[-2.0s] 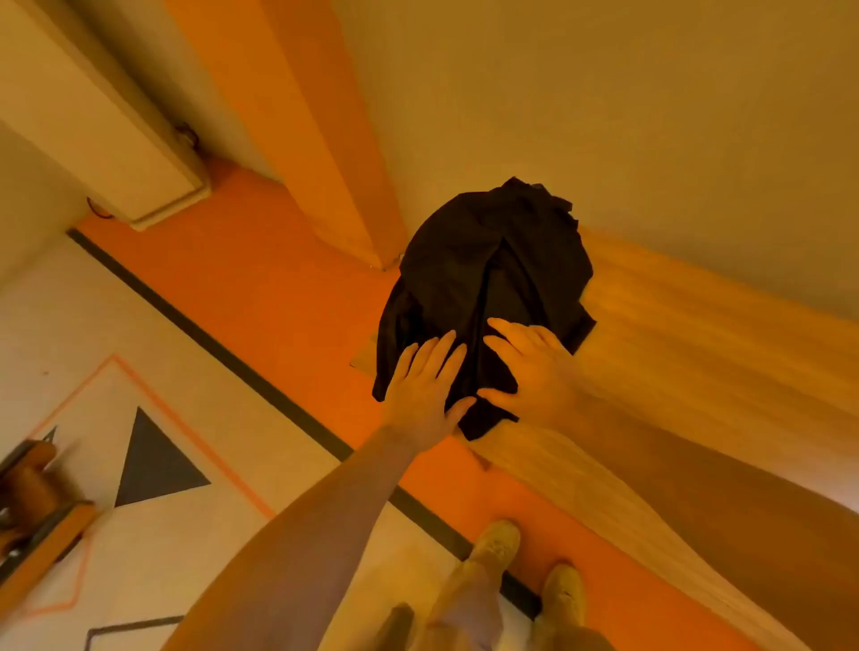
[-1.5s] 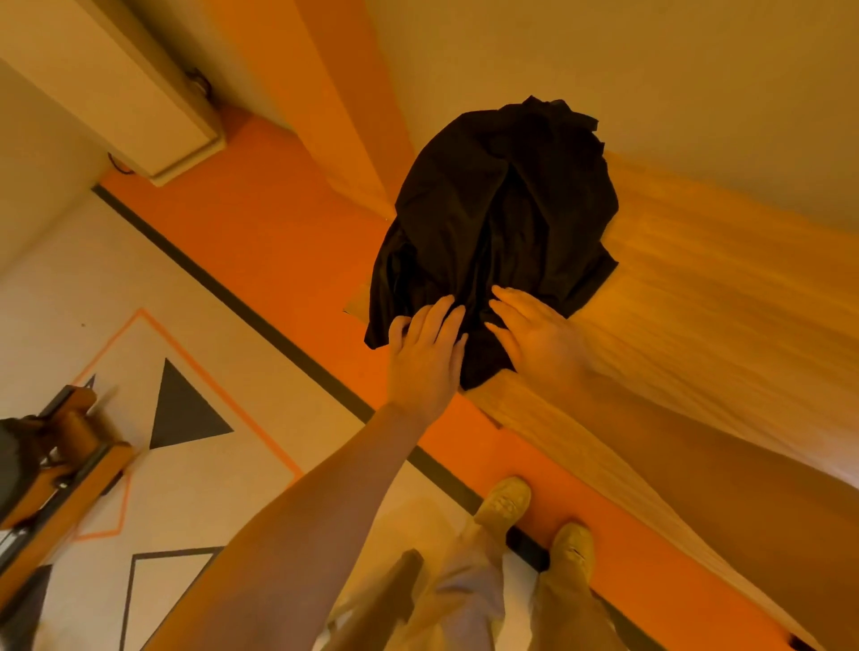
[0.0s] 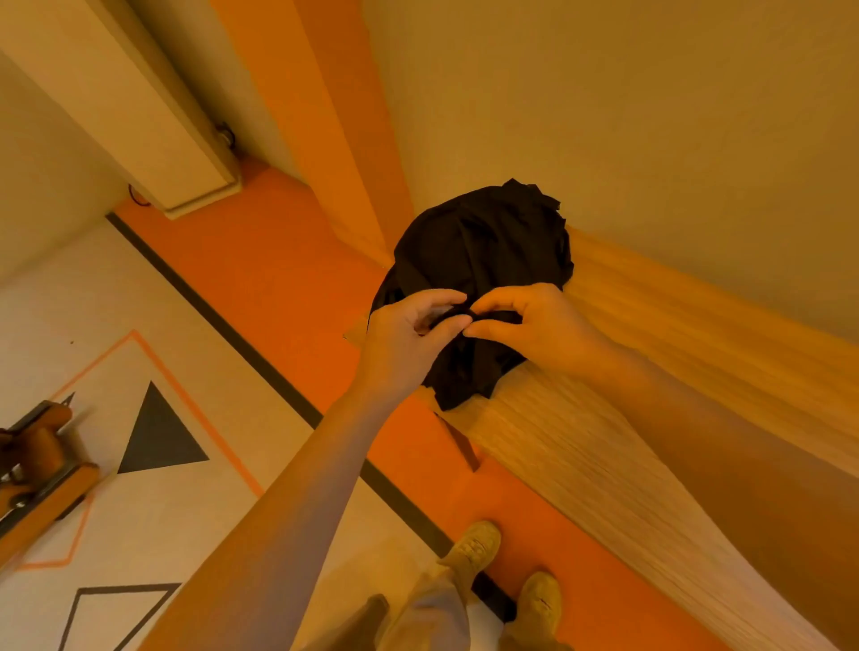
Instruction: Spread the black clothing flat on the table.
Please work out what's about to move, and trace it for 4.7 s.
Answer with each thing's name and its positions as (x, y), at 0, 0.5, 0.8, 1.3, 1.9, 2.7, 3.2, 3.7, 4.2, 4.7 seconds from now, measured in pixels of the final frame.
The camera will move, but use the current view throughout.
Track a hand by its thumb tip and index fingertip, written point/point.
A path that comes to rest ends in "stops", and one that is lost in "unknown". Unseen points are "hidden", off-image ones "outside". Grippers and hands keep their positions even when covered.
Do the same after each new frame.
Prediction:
black sleeveless shirt: (476, 273) (470, 290) (467, 284) (469, 294) (467, 292) (466, 290) (478, 286) (544, 263) (810, 106) outside
left hand: (465, 315)/(466, 292) (451, 313)/(455, 297) (484, 318)/(480, 340) (448, 318)/(450, 331) (432, 314)/(432, 324) (451, 326)/(457, 313) (482, 317)/(476, 317) (769, 34)/(731, 19) outside outside
right hand: (469, 323)/(460, 304) (498, 308)/(470, 275) (490, 295)/(482, 267) (509, 276)/(491, 282) (493, 295)/(482, 286) (477, 324)/(468, 320) (492, 328)/(481, 321) (755, 66)/(741, 67) outside unknown

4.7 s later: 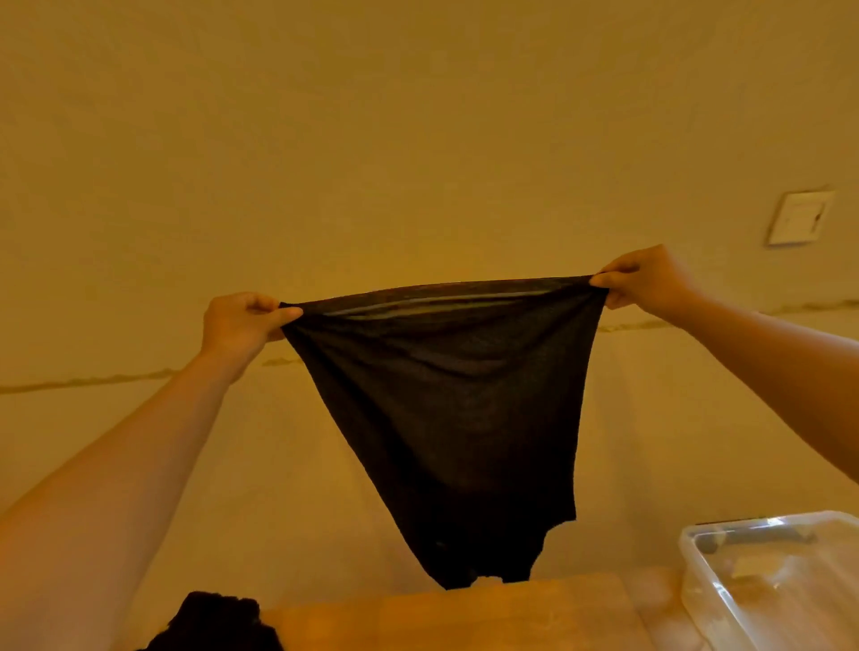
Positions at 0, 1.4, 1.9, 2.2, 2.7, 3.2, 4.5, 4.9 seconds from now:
black sleeveless shirt: (463, 416) outside outside outside stops
left hand: (298, 313)/(284, 313) outside outside outside outside/(405, 623) (421, 645)/(380, 598) outside outside
right hand: (597, 279)/(598, 284) outside outside outside (556, 645)/(556, 600) (574, 640)/(578, 592) outside outside

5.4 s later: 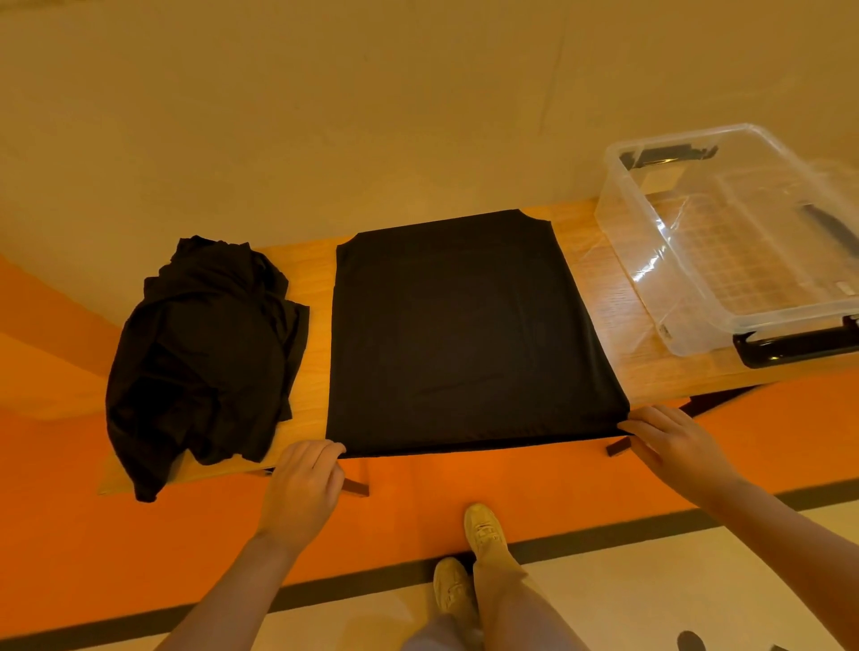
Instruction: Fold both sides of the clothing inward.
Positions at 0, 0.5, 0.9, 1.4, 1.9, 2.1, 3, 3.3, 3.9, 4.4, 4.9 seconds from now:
black sleeveless shirt: (454, 336) (448, 330) (449, 350) (444, 322) (441, 296) (444, 301) (458, 336) (464, 366) (473, 367) stops
left hand: (339, 464)/(346, 455) (315, 450)/(317, 429) (318, 474)/(323, 464) (289, 330)/(294, 320) (308, 216)/(309, 224) (337, 227)/(328, 224) (384, 348)/(353, 328) (390, 396)/(359, 378) (390, 269)/(381, 253) (386, 251)/(384, 253) (412, 266)/(411, 259)
right hand: (636, 451)/(623, 428) (647, 407)/(638, 389) (643, 417)/(645, 426) (605, 273)/(599, 284) (528, 172)/(530, 188) (509, 196)/(512, 200) (532, 313)/(535, 286) (551, 357)/(556, 329) (494, 263)/(499, 242) (496, 260)/(503, 238) (481, 258)/(484, 236)

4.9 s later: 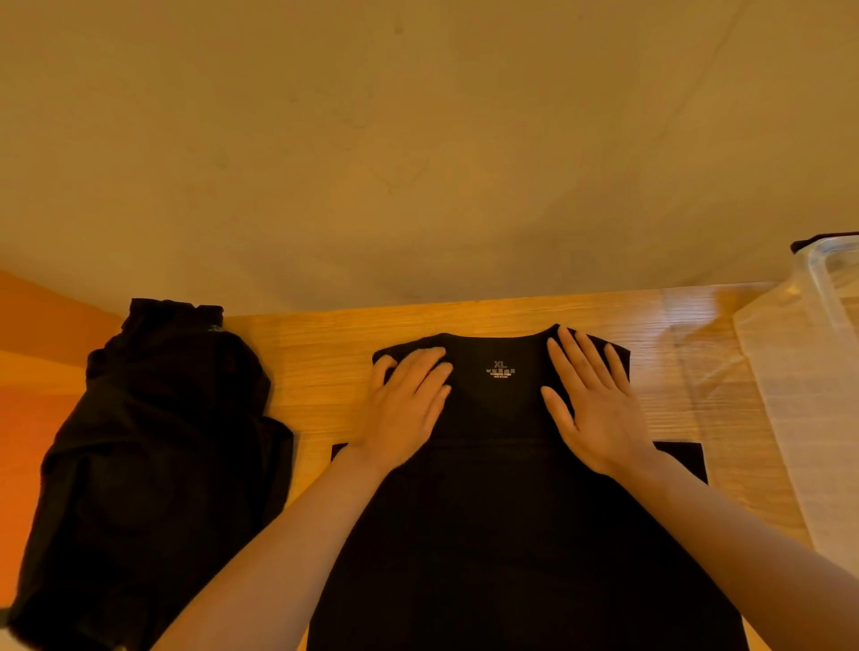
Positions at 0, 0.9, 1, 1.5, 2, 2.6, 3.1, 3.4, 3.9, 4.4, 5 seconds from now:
black sleeveless shirt: (510, 503) (510, 503) (510, 503) (516, 505) (517, 512) (506, 443) stops
left hand: (443, 387)/(444, 363) (366, 444)/(361, 423) (365, 440)/(362, 419) (349, 439)/(344, 437) (330, 439)/(327, 423) (349, 298)/(343, 281) (451, 365)/(431, 316) (397, 352)/(373, 309) (428, 452)/(407, 399) (481, 552)/(467, 489) outside/(349, 577)
right hand: (547, 385)/(555, 337) (681, 459)/(662, 420) (686, 450)/(669, 417) (688, 439)/(693, 425) (700, 442)/(699, 426) (655, 311)/(672, 300) (552, 356)/(564, 312) (611, 346)/(634, 305) (589, 445)/(607, 393) (532, 551)/(544, 486) outside/(679, 571)

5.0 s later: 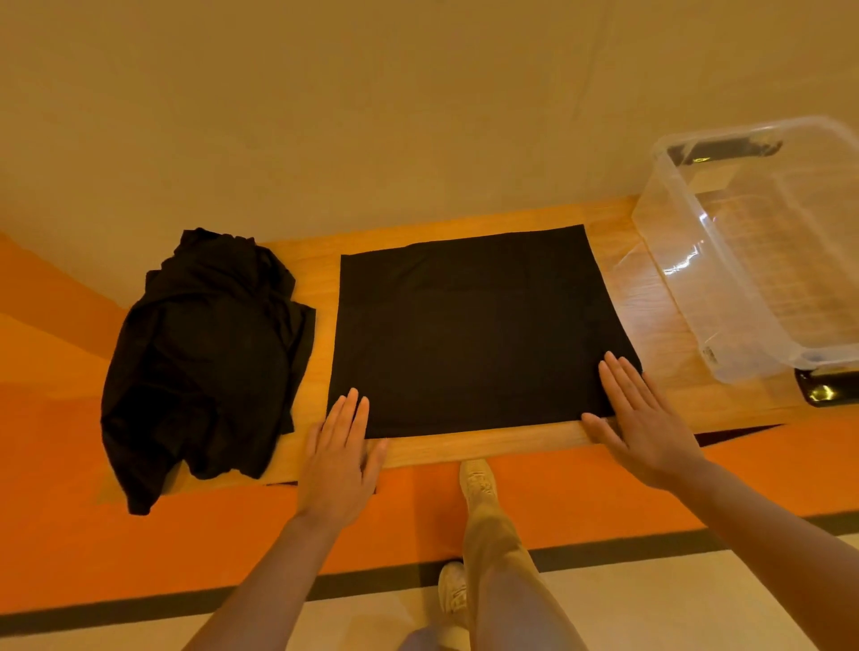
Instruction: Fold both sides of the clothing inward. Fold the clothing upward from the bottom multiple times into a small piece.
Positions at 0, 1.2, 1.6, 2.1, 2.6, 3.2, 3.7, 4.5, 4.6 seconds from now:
black sleeveless shirt: (472, 333) (472, 357) (471, 338) (476, 303) (474, 294) (472, 287) (467, 283) (470, 300) (471, 299)
left hand: (386, 437)/(362, 399) (292, 431)/(304, 419) (298, 300)/(303, 292) (366, 227)/(364, 228) (470, 247)/(468, 231) (478, 237)/(469, 238) (473, 244)/(469, 245) (456, 247)/(446, 247) (456, 244)/(453, 246)
right hand: (589, 415)/(605, 363) (666, 415)/(652, 398) (636, 276)/(626, 273) (575, 213)/(570, 214) (478, 245)/(470, 231) (481, 244)/(463, 236) (471, 245)/(457, 242) (474, 262)/(467, 249) (482, 261)/(476, 245)

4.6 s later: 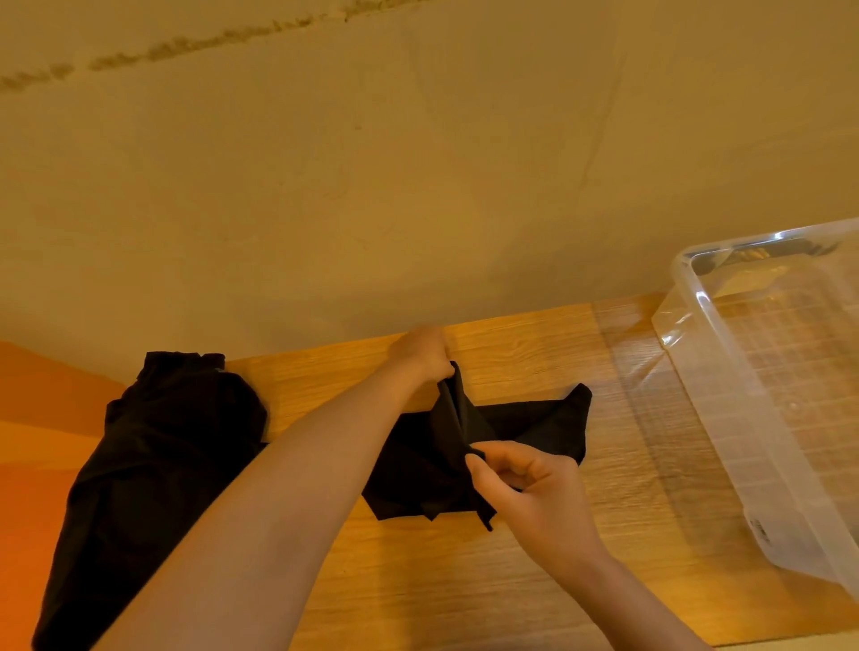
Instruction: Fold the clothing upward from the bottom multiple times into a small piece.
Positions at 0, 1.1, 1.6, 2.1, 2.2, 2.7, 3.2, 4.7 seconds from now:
black sleeveless shirt: (467, 440) (423, 268) (412, 206) (442, 429) (447, 455) (452, 495) stops
left hand: (449, 369)/(445, 366) (265, 186)/(262, 182) (239, 133)/(238, 144) (381, 566)/(381, 542) (390, 608)/(388, 584) (384, 625)/(381, 581) (409, 624)/(381, 555) (415, 422)/(382, 380)
right hand: (471, 464)/(462, 448) (566, 145)/(553, 133) (554, 66)/(532, 71) (552, 535)/(537, 520) (563, 570)/(544, 550) (507, 630)/(490, 588) (521, 618)/(518, 541) (466, 409)/(477, 359)

